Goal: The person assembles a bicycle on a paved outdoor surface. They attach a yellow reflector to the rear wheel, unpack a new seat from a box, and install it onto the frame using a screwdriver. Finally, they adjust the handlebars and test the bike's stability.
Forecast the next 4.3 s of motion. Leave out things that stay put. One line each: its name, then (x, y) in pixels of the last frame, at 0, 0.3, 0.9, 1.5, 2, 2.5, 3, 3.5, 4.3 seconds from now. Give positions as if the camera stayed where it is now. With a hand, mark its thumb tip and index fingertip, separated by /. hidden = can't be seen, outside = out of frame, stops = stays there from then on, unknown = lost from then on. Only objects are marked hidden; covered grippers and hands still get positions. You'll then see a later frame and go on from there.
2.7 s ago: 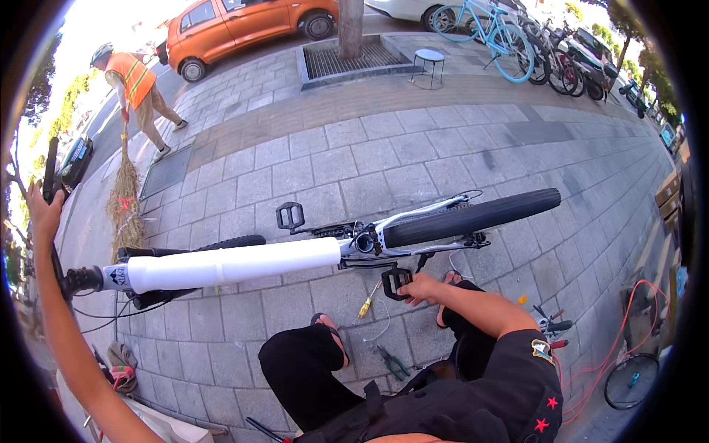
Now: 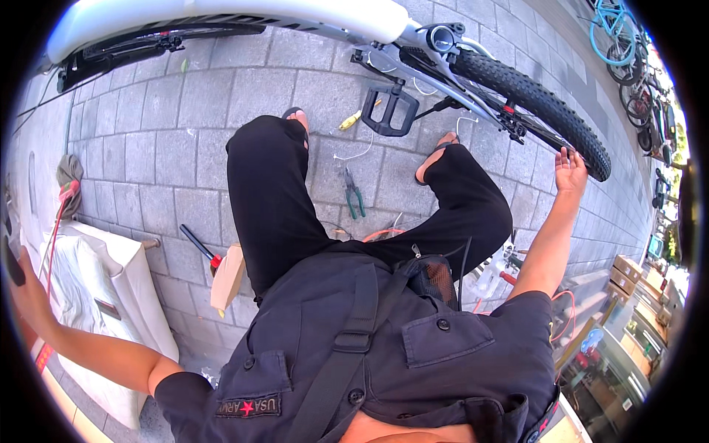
white and silver mountain bike: (354, 28) (349, 23) (330, 6) (334, 4) (357, 0) outside outside outside outside
right hand: (576, 151)/(573, 147) (569, 139)/(572, 131) (450, 160)/(450, 153) (456, 160)/(456, 154) (444, 219)/(439, 223) (433, 320)/(415, 307) (409, 343)/(405, 315) (404, 346)/(400, 323) (396, 359)/(396, 341)

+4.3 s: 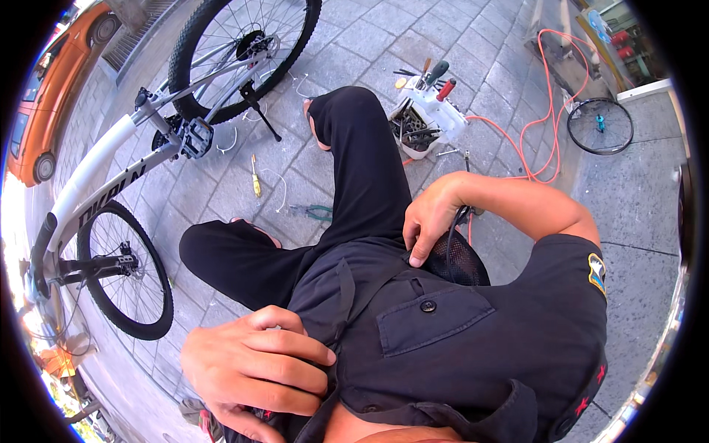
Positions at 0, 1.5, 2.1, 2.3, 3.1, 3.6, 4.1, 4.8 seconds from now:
yellow wheel reflector: (400, 83) (400, 83) (406, 90) (391, 81) (291, 42) (237, 34) (205, 38) (204, 43)
left hand: outside/(312, 406) (232, 308)/(253, 302) (227, 96)/(253, 111) (234, 92)/(260, 109) (186, 80)/(170, 65) (190, 54)/(176, 45) stops
right hand: (417, 267)/(419, 253) (360, 86)/(362, 91) (400, 92)/(407, 89) (401, 92)/(406, 91) (295, 49)/(294, 49) (250, 38)/(250, 37) (218, 44)/(219, 42) (217, 48)/(224, 45)

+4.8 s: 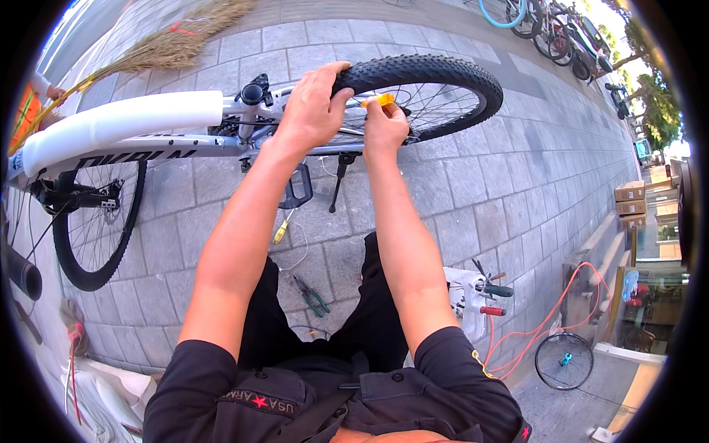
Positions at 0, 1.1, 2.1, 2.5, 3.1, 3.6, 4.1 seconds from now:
white and silver mountain bike: (211, 142) (214, 139) (171, 162) (129, 266) (186, 180) (220, 142) (294, 138)
yellow wheel reflector: (379, 101) (389, 107) (378, 118) (348, 158) stops
left hand: (347, 92)/(346, 65) (346, 89)/(343, 62) (231, 143)/(234, 99) unknown
right hand: (373, 100)/(379, 99) (375, 103)/(374, 105) (378, 101)/(374, 114) (335, 139)/(334, 143) (353, 181)/(349, 181) (366, 184)/(367, 178) (371, 183)/(372, 178)

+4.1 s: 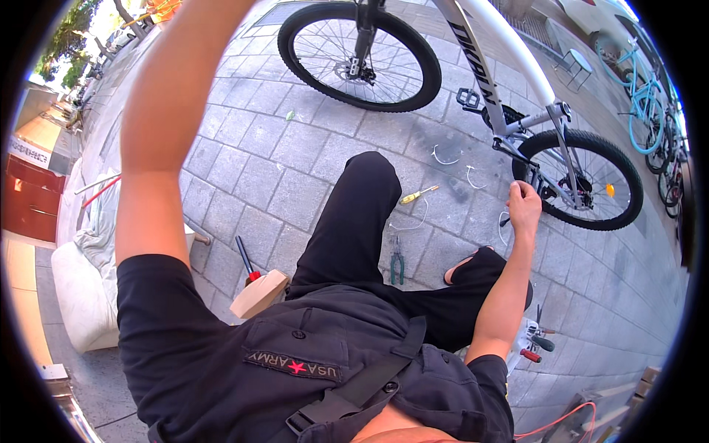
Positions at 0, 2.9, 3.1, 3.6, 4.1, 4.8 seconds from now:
white and silver mountain bike: (498, 111) (554, 148) stops
yellow wheel reflector: hidden hidden hidden (421, 329) (414, 325) (489, 303)
left hand: outside (277, 255)/(276, 255) (301, 234)/(304, 237) (367, 229)/(369, 233) (344, 232)/(346, 234) (303, 127)/(298, 120)

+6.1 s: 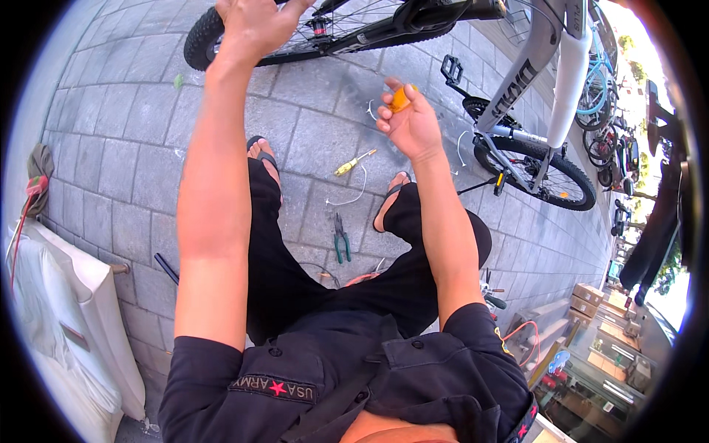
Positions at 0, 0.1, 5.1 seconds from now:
yellow wheel reflector: (400, 100) (400, 90) (380, 32)
right hand: (413, 89)/(390, 83) (406, 80)/(386, 78) (387, 173)/(391, 166)

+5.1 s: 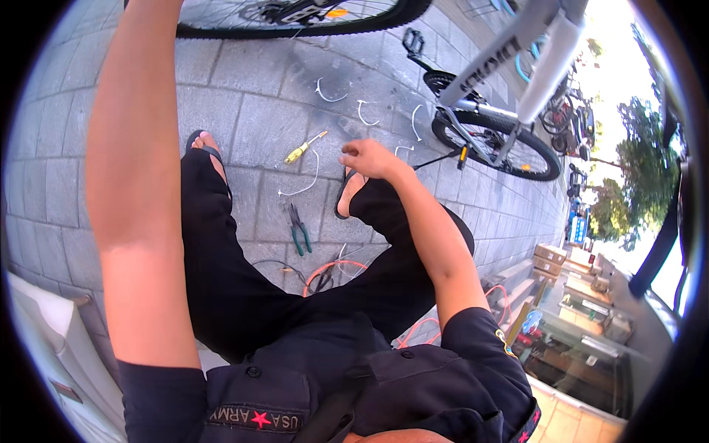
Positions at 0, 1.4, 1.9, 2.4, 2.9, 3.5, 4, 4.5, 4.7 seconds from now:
small cardboard box: hidden hidden (177, 357) (176, 346) (182, 336) (310, 426) (322, 435) (291, 425) (290, 430)
black bike seat with post and red reflector: hidden hidden (157, 331) (157, 331) (146, 316) (220, 380) (278, 336) (282, 366) (277, 363)
right hand: (342, 157)/(346, 148) (422, 187)/(421, 185) (459, 171)/(456, 164) (441, 134)/(438, 136) (430, 144)/(429, 130) (352, 345)/(304, 301) (286, 290)/(268, 275) (295, 291)/(311, 313) (288, 304)/(301, 320)

